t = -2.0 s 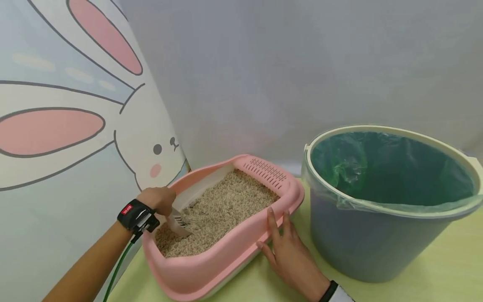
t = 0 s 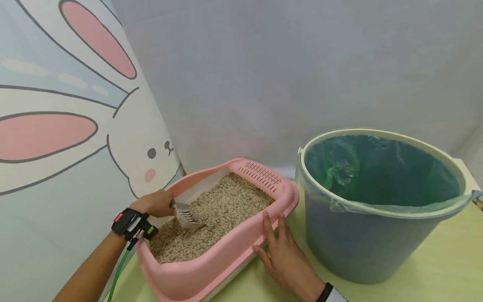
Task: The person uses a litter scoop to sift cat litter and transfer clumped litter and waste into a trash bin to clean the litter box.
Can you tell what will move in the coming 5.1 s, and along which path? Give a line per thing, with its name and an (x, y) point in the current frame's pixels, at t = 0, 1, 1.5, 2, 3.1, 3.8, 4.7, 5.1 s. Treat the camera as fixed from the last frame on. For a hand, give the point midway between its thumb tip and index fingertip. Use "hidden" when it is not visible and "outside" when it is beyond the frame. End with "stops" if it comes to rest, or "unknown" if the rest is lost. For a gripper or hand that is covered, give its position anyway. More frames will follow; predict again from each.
white slotted litter scoop: (186, 217) (201, 216) hidden hidden (219, 189) (216, 185) stops
left hand: (178, 214) (192, 213) unknown

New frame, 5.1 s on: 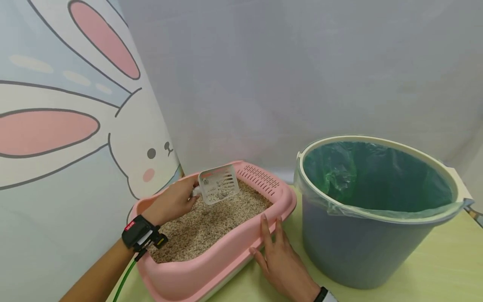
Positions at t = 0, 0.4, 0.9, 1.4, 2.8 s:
white slotted litter scoop: (217, 185) (218, 182) (219, 178) (221, 172) (294, 144)
left hand: (205, 190) (206, 189) (206, 188) (209, 186) (268, 155)

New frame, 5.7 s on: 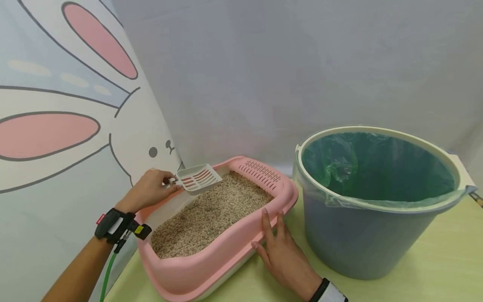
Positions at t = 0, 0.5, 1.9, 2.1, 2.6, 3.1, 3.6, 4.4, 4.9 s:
white slotted litter scoop: (197, 180) (190, 189) (180, 219) (184, 217) (192, 215) (195, 213) (197, 211) (202, 207) (210, 201)
left hand: (185, 185) (181, 194) (173, 209) (177, 211) (183, 213) (186, 215) (188, 214) (194, 211) (201, 207)

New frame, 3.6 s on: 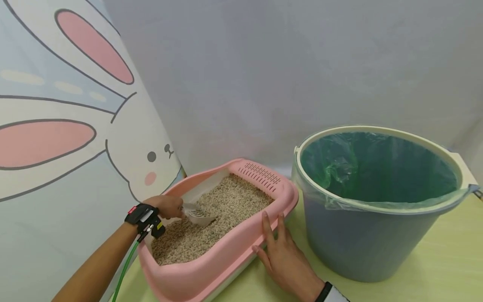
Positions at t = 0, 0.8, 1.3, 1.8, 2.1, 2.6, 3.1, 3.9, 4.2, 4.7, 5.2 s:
white slotted litter scoop: (196, 215) (201, 210) (209, 204) (213, 200) (215, 199) (223, 193) (220, 184) (214, 179) (212, 177) (220, 186) (221, 189)
left hand: (187, 218) (194, 215) (201, 211) (204, 207) (206, 205) (213, 202) (212, 197) (211, 193) (208, 193) (211, 200) (214, 194)

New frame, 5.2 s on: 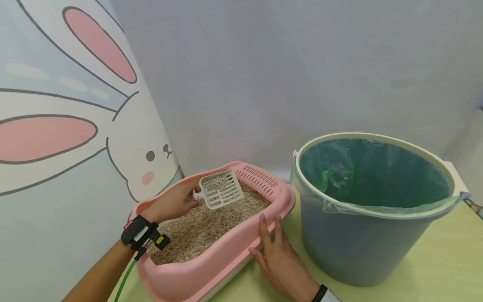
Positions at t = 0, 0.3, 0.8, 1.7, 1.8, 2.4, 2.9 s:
white slotted litter scoop: (220, 190) (217, 190) (217, 188) (213, 180) (214, 181) (221, 169) (263, 136)
small litter clump: hidden (222, 201) (221, 198) (205, 185) (206, 185) (211, 171) (249, 136)
left hand: (212, 195) (205, 194) (205, 194) (204, 196) (205, 195) (209, 182) (242, 151)

